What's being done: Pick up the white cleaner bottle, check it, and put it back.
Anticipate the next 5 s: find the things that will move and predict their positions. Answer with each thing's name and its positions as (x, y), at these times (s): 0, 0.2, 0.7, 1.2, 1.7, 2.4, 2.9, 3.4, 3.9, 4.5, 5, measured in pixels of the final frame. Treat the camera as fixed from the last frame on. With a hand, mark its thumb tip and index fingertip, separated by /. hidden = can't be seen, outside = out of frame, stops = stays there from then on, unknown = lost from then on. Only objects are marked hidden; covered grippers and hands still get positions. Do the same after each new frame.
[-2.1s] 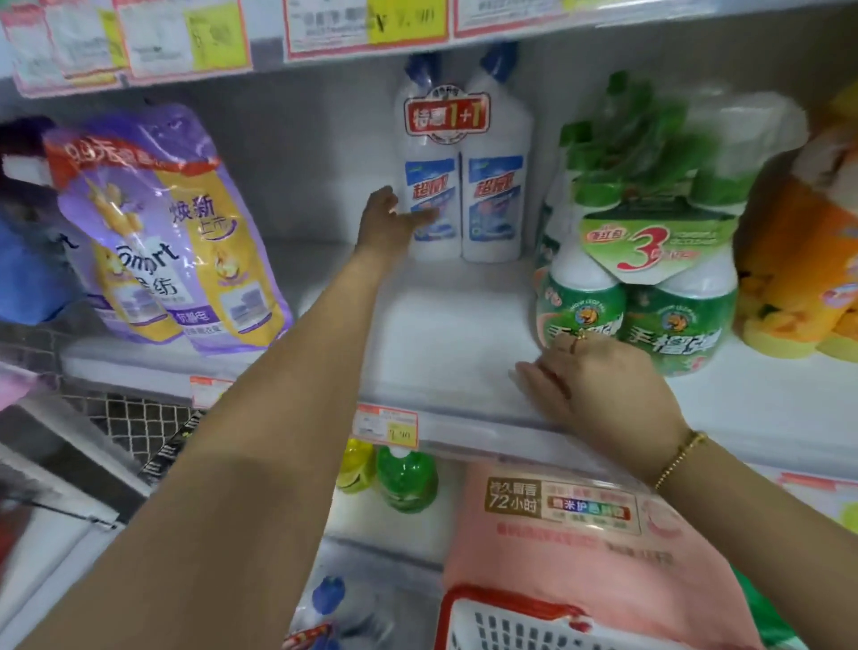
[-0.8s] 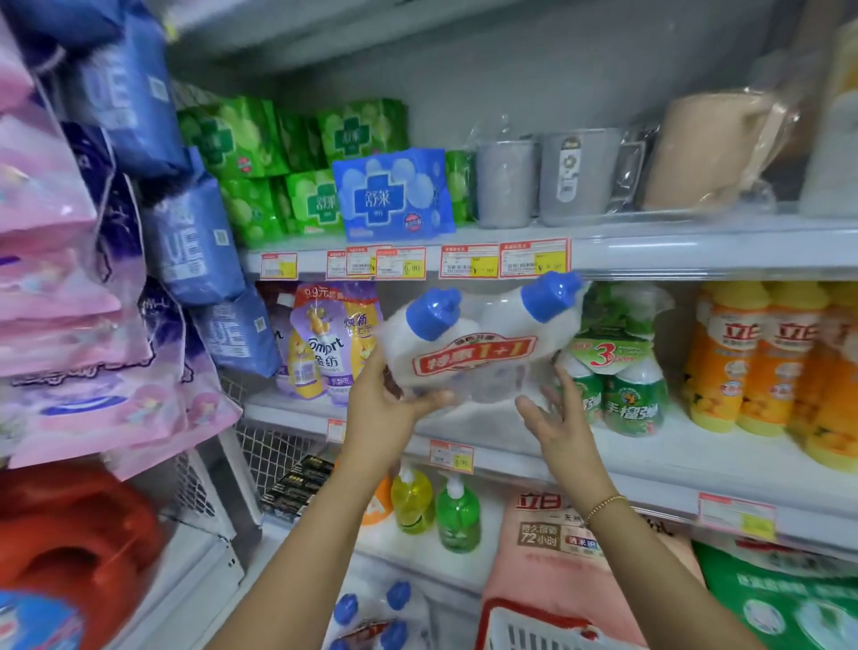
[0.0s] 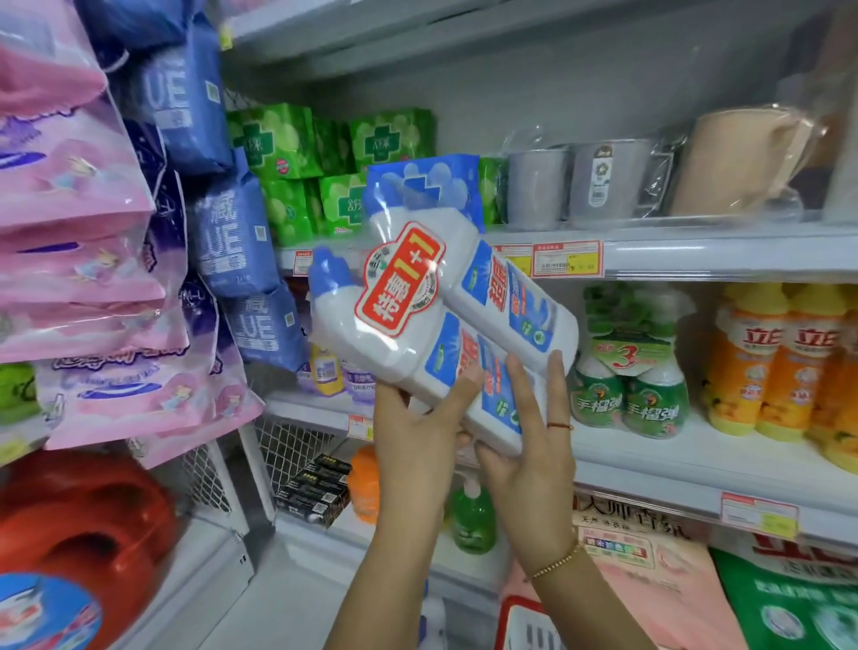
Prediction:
white cleaner twin pack with blue caps: (449, 322) (482, 295) (458, 378) (407, 361) (462, 298) (479, 287) (442, 295) (479, 361) (523, 360) (506, 343) (517, 322)
left hand: (484, 379)/(444, 342) (429, 349)/(411, 310) (397, 416)/(417, 383) (399, 367)/(393, 353) (431, 341)/(404, 312) (436, 382)/(451, 380) (421, 398)/(414, 388) (441, 443)/(434, 403) (485, 407)/(480, 377) (488, 391)/(472, 364) (508, 367)/(487, 348)
right hand: (483, 435)/(514, 352) (475, 440)/(497, 365) (540, 490)/(498, 436) (443, 500)/(519, 371) (489, 451)/(492, 369) (548, 333)/(507, 332) (501, 335)/(482, 344) (523, 416)/(524, 385) (546, 405)/(551, 384) (527, 375)/(541, 360) (539, 414)/(548, 427)

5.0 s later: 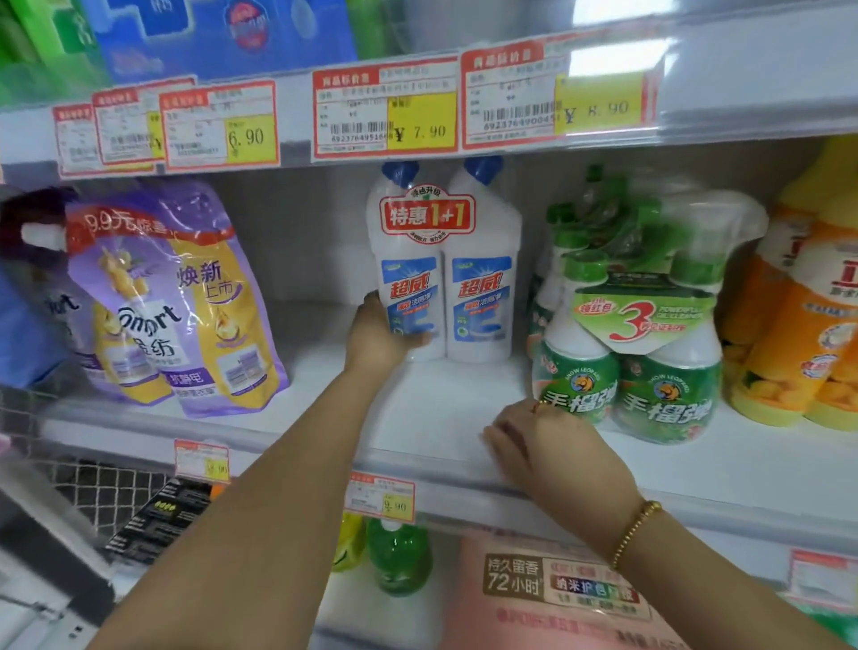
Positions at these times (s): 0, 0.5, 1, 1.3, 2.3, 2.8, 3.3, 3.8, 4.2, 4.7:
white cleaner twin pack with blue caps: (445, 265) (465, 239) (462, 230) (462, 230) (462, 230) (462, 230) (462, 230) hidden hidden hidden
white cleaner twin pack with blue caps: hidden hidden hidden outside outside (233, 436) (435, 305) (447, 273) (463, 250) (457, 252)
left hand: (436, 336)/(404, 307) (452, 301)/(420, 286) (432, 309)/(411, 297) (275, 528)/(225, 597) outside (249, 505)/(190, 407) (398, 375)/(367, 327) (426, 312)/(412, 286) (442, 293)/(430, 269) (429, 299)/(405, 285)
right hand: (484, 424)/(499, 437) (489, 427)/(506, 451) (493, 431)/(516, 452) (454, 466)/(478, 467) outside (321, 421)/(398, 238) (529, 408)/(534, 361) (514, 458)/(505, 459) (517, 451)/(506, 460) (517, 466)/(512, 455)

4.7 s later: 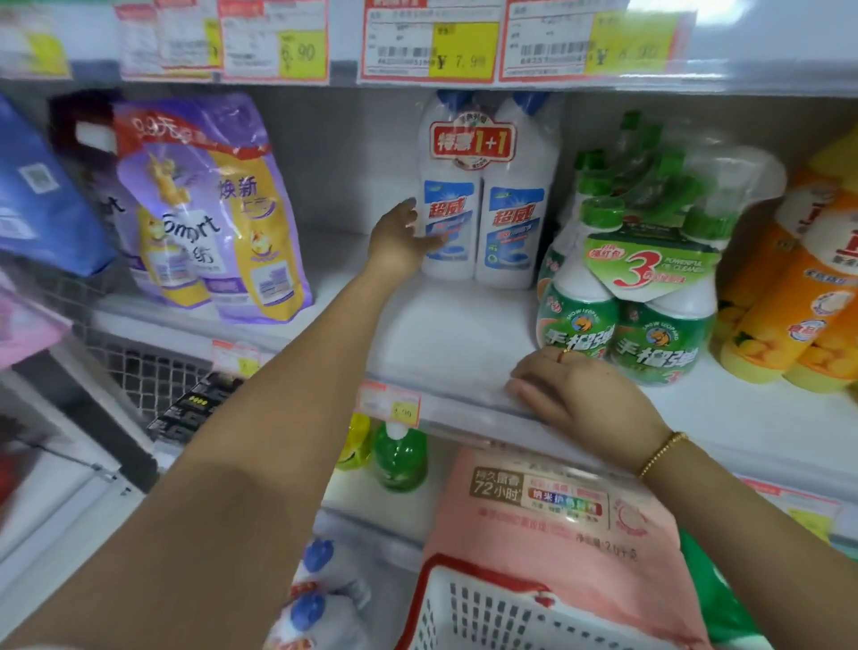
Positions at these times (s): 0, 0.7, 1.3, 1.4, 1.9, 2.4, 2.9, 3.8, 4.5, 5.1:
white cleaner twin pack with blue caps: (319, 627) (278, 646) outside (241, 638) (369, 268) (457, 238) (466, 213) (478, 208) stops
white cleaner twin pack with blue caps: (326, 574) (326, 574) (326, 574) (326, 574) (326, 574) (326, 574) (326, 574) (326, 574) (297, 604) (174, 598)
left hand: (452, 233)/(431, 218) outside/(222, 616) outside outside/(206, 644) (328, 342)/(282, 275) (411, 288)/(380, 243) (439, 259)/(424, 235) (369, 256)/(372, 259) (242, 632)/(251, 597) (150, 628)/(147, 575)
right hand: (513, 383)/(511, 378) (291, 640)/(281, 592) outside/(239, 601) outside/(220, 575) (400, 272)/(450, 171) (525, 249)/(580, 156) (502, 363)/(517, 384) (487, 372)/(480, 389) (330, 588)/(318, 571) (153, 640)/(176, 569)

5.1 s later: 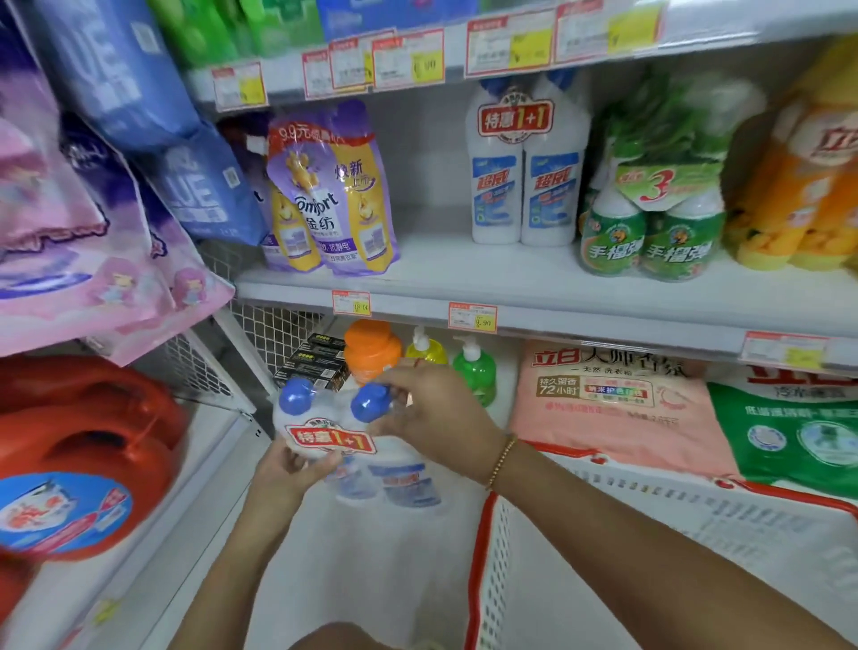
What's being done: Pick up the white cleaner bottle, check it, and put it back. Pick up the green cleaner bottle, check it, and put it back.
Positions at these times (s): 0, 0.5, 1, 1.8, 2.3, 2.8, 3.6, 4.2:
white cleaner twin pack with blue caps: (351, 445) (506, 219) (528, 170) (537, 165) (560, 154) (665, 96) stops
green spray cleaner twin pack: (660, 194) (660, 194) (660, 194) (660, 194) (660, 194) (652, 203) (746, 215) (602, 225)
left hand: (343, 458)/(331, 433) (461, 273)/(435, 242) (488, 230)/(472, 210) (494, 202)/(478, 191) (500, 200)/(481, 201) (631, 248)/(590, 208) (701, 294)/(713, 162) (637, 276)/(591, 258)
right hand: (368, 433)/(370, 400) (568, 218)/(579, 157) (582, 174)/(583, 138) (582, 282)/(577, 293) (598, 281)/(597, 280) (662, 252)/(702, 197) (747, 272)/(799, 165) (599, 381)/(659, 256)

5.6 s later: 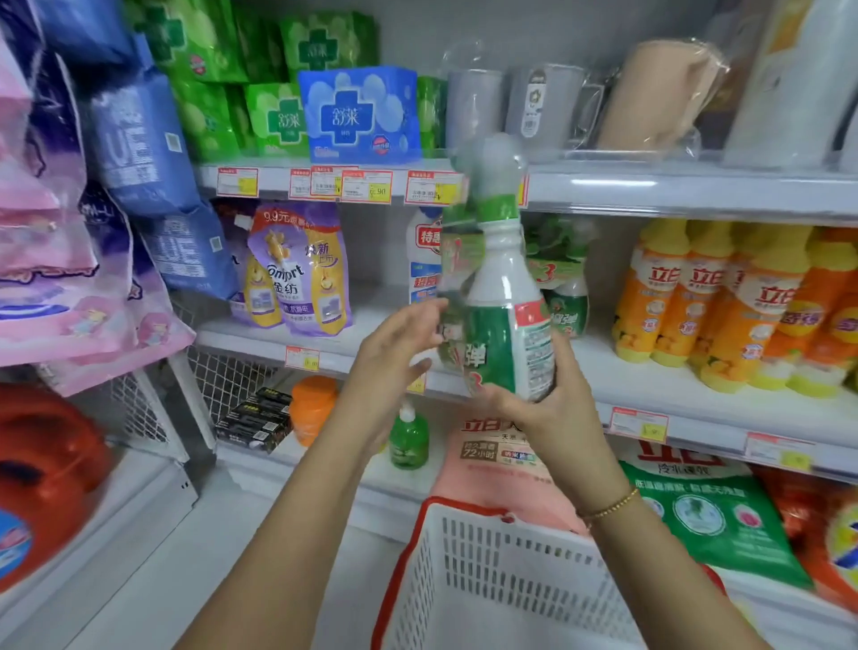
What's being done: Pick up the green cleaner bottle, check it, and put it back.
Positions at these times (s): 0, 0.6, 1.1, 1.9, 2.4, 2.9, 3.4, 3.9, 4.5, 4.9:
green spray cleaner twin pack: (493, 295) (414, 373) (341, 454) (354, 573) (346, 584) stops
green spray cleaner twin pack: (556, 279) (556, 279) (556, 279) (556, 279) (556, 279) (556, 279) (555, 282) (564, 297) (562, 316) (500, 302)
left hand: (442, 312)/(445, 303) (358, 318)/(383, 330) (318, 444)/(319, 430) (335, 579)/(333, 558) (334, 538)/(331, 523) (523, 324)/(507, 296) (557, 305)/(523, 282) (562, 319)/(540, 290) (549, 358)/(528, 286) (496, 344)/(470, 312)
right hand: (472, 390)/(506, 323) (498, 357)/(441, 399) (403, 453)/(399, 442) (414, 529)/(419, 520) (435, 461)/(448, 474) (603, 367)/(617, 381) (606, 360)/(621, 384) (606, 357)/(619, 362) (553, 397)/(586, 355) (489, 412)/(521, 352)

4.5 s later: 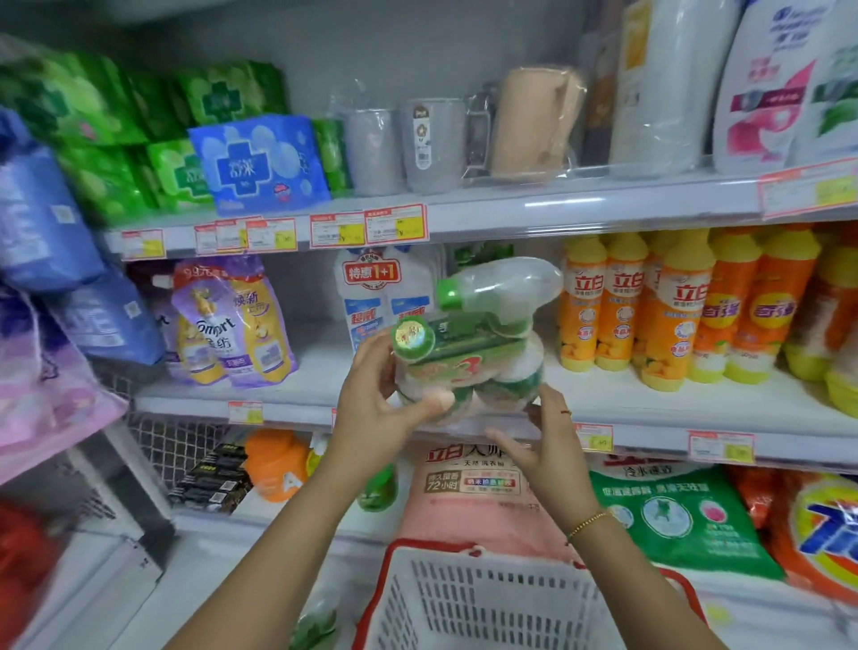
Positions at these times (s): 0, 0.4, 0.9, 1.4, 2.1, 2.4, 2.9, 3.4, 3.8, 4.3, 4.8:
green spray cleaner twin pack: (472, 348) (401, 346) (381, 345) (322, 359) (321, 396) (265, 448) (241, 465) (243, 613) outside outside outside
left hand: (458, 397)/(428, 325) (398, 391)/(374, 359) (352, 374)/(342, 328) (323, 385)/(321, 359) (309, 377)/(283, 355) (252, 373)/(274, 380) (229, 418)/(242, 410) (237, 613)/(223, 591) outside outside (346, 460)/(326, 485)
right hand: (485, 428)/(516, 379) (410, 459)/(425, 396) (364, 462)/(417, 361) (432, 347)/(424, 331) (355, 480)/(371, 427) (336, 420)/(318, 451) (317, 453)/(305, 464) (362, 573)/(362, 553) (361, 589)/(365, 581) (362, 597)/(362, 588) (433, 441)/(440, 444)

